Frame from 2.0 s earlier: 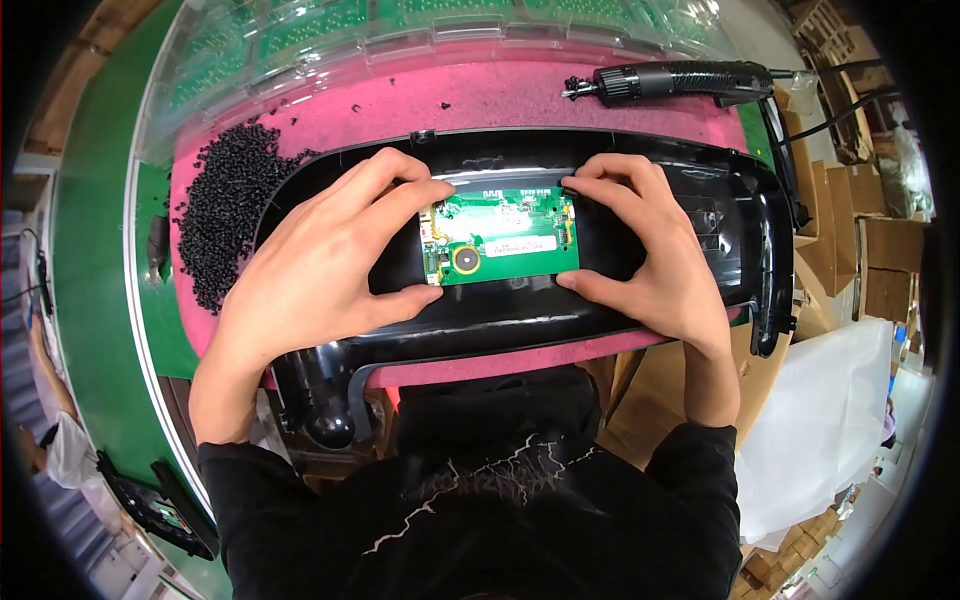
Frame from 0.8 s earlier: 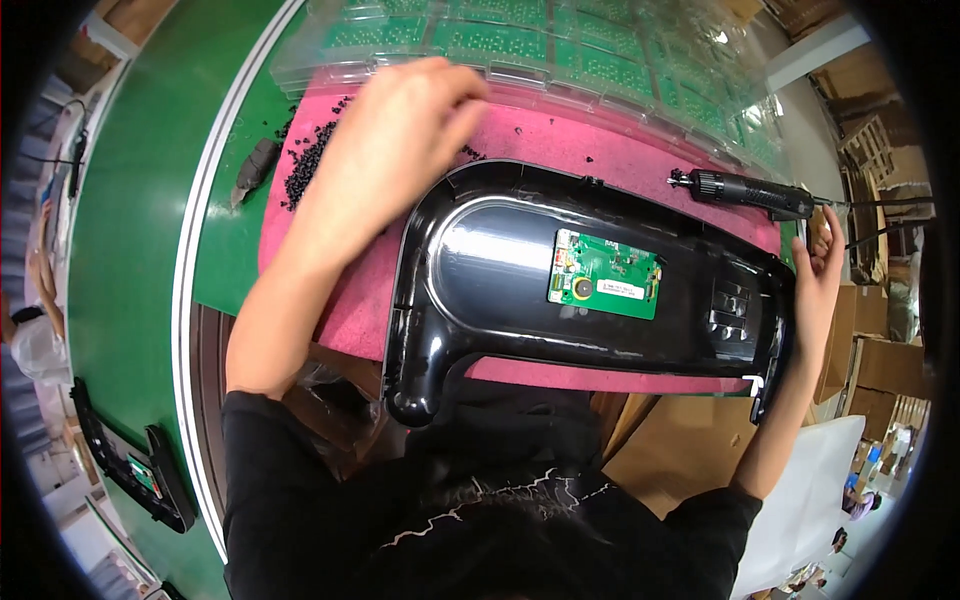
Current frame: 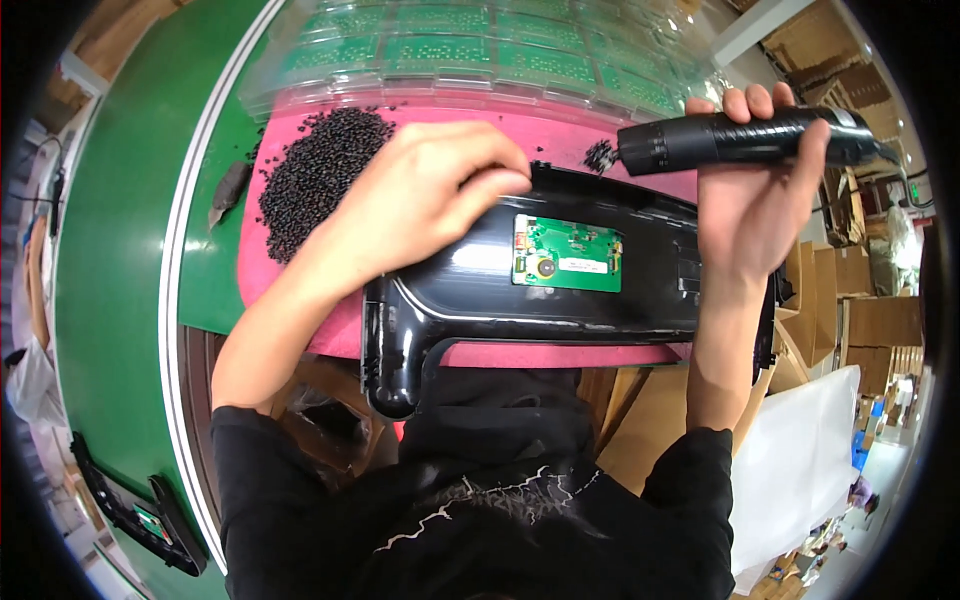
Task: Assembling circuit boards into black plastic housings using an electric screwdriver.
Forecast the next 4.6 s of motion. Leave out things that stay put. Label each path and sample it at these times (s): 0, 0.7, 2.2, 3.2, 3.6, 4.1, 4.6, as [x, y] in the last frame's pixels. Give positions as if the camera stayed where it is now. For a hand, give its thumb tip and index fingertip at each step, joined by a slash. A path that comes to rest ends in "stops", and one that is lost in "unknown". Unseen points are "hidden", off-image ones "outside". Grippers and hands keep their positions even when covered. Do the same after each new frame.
black electric screwdriver: [735, 138] [704, 189] [734, 200] [728, 203] [715, 270] [696, 240] [689, 221]
left hand: [515, 177]/[511, 167] [508, 217]/[510, 192] [509, 262]/[504, 249] [513, 259]/[511, 249] [528, 241]/[536, 231] [523, 241]/[524, 220] [514, 228]/[523, 211]
right hand: [827, 140]/[783, 90] [840, 238]/[778, 100] [782, 194]/[715, 141] [804, 234]/[721, 131] [866, 390]/[835, 218] [840, 377]/[772, 166] [817, 292]/[713, 141]

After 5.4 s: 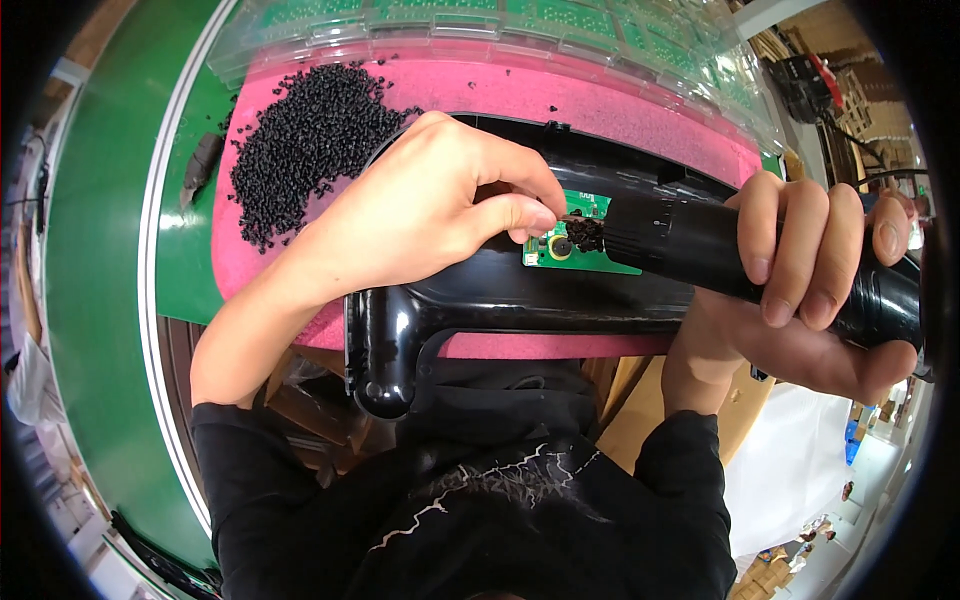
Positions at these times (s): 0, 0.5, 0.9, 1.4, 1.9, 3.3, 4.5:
black electric screwdriver: [758, 262] [755, 268] [741, 267] [754, 180] [694, 104] [752, 255] [691, 256]
left hand: [544, 222]/[540, 211] [544, 234]/[535, 206] [536, 238]/[532, 206] [534, 163]/[495, 171] [527, 189]/[514, 171] [536, 236]/[538, 189] [530, 190]/[516, 180]
right hand: [888, 413]/[891, 252] [886, 416]/[885, 257] [879, 366]/[853, 185] [836, 192]/[732, 83] [595, 108]/[630, 70] [870, 317]/[855, 199] [602, 312]/[656, 219]

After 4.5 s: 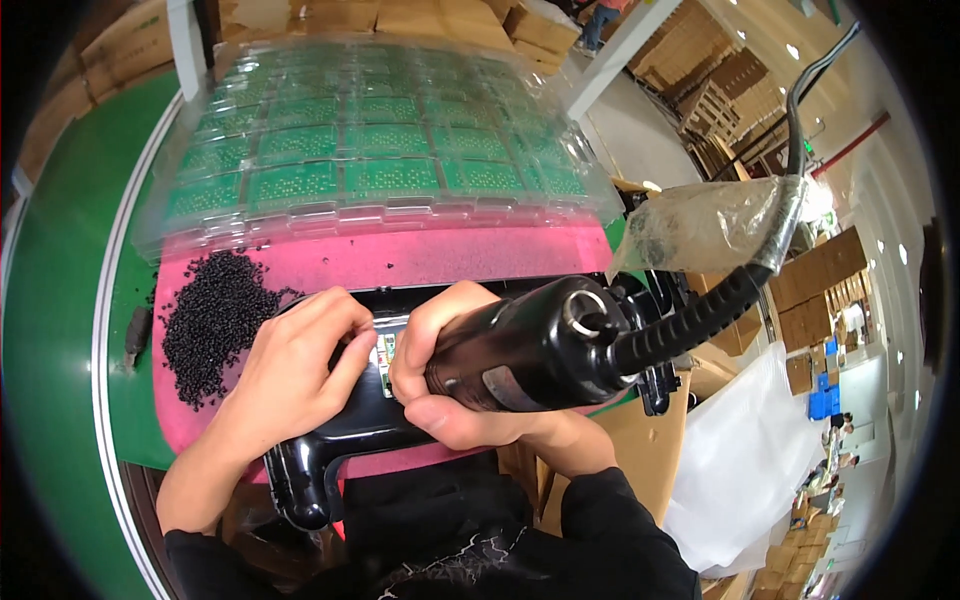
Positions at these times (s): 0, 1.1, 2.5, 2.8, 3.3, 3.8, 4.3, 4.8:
black plastic housing: [458, 375] [458, 375] [458, 375] [440, 380] [420, 369] hidden hidden hidden
green circuit board: [390, 360] [390, 360] [390, 360] [428, 395] [433, 419] hidden hidden hidden
black electric screwdriver: [518, 348] [595, 357] [623, 297] [583, 288] [548, 215] stops
white foam sheet: [742, 457] [742, 457] [742, 457] [742, 457] [742, 457] [742, 457] [710, 489] [716, 479]
left hand: [369, 338]/[358, 333] [394, 382]/[387, 367] [361, 311]/[360, 282] [354, 332]/[349, 308] [302, 335]/[301, 313] unknown
right hand: [400, 416]/[411, 350] [659, 394]/[613, 315] [581, 343]/[558, 286] [633, 242]/[592, 222] [763, 313]/[789, 244] [717, 315]/[749, 292] [689, 449]/[717, 463] [755, 472]/[757, 473]

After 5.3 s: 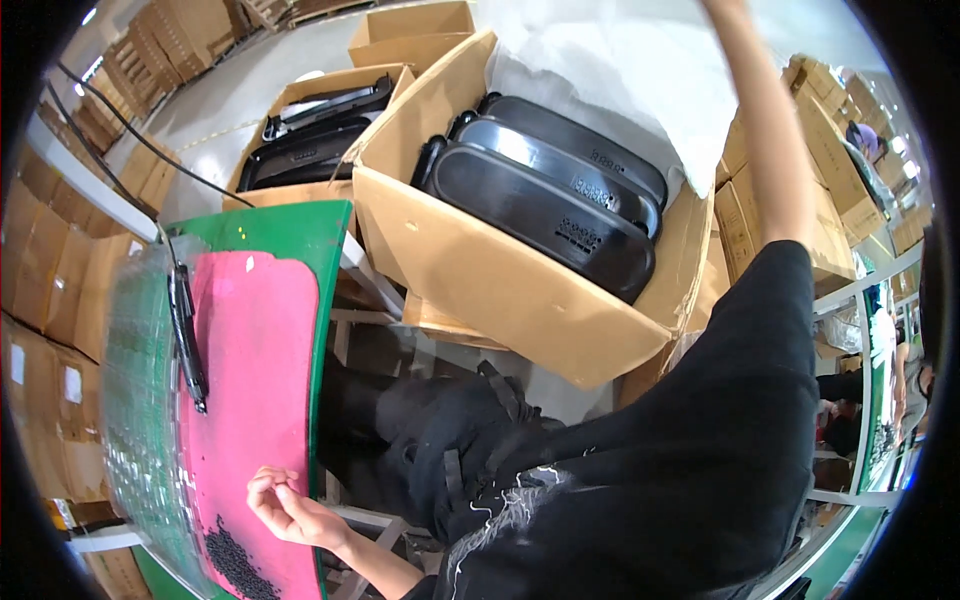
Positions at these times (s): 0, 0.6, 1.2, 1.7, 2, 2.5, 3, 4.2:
white foam sheet: [630, 67] [632, 84] [617, 143] [790, 128] [853, 288] [720, 435] [770, 408] [770, 408]
black plastic housing: [533, 222] [533, 222] [533, 222] [533, 222] [533, 222] [533, 222] [533, 222] [348, 196]
left hand: [277, 484]/[269, 480] [296, 408]/[299, 400] [328, 377]/[329, 366] [347, 360]/[349, 350] [329, 370]/[331, 362] [320, 378]/[322, 372] [330, 373]/[332, 368] [331, 426]/[263, 389]
right hand: outside [647, 123]/[660, 105] [651, 135]/[652, 119] [879, 148]/[880, 126] [839, 351]/[858, 349] [715, 416]/[730, 419] [636, 207]/[640, 178] outside

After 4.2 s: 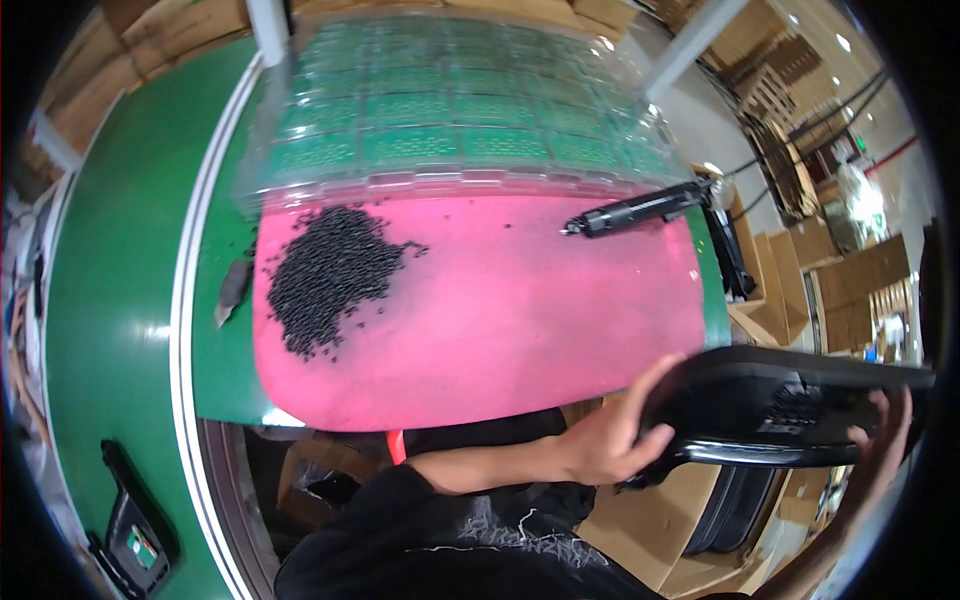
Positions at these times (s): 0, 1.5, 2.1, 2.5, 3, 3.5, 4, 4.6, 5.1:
black plastic housing: [780, 408] [663, 359] [663, 359] [663, 359] [663, 359] [663, 359] [539, 322] [526, 321] [526, 321]
clear plastic tray: [458, 108] hidden hidden hidden [605, 585] hidden hidden hidden hidden
green circuit board: hidden [651, 200] [651, 200] [651, 200] [651, 200] [651, 200] [651, 200] [568, 141] [547, 283]
right hand: [896, 450]/[901, 388] [836, 97]/[858, 99] unknown

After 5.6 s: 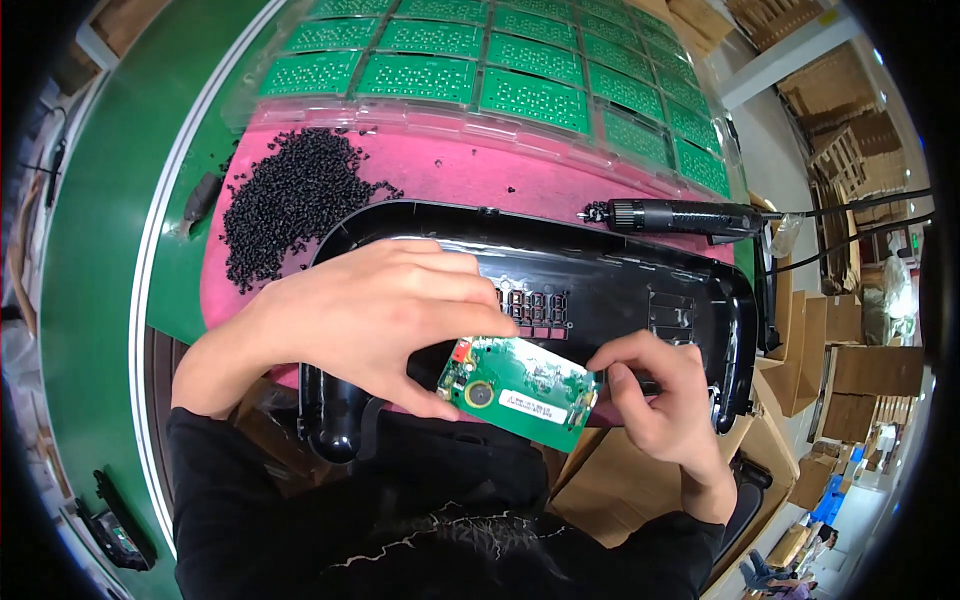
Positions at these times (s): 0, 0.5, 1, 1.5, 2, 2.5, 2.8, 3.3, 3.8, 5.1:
black electric screwdriver: [682, 217] [682, 217] [682, 217] [682, 217] [677, 219] [708, 186] [724, 217] [681, 321] [681, 315] [677, 358]
green circuit board: [521, 390] [527, 311] [524, 309] stops
left hand: [449, 399]/[514, 330] [457, 347]/[501, 263] unknown
right hand: [588, 398]/[598, 353] [585, 355]/[604, 289] unknown

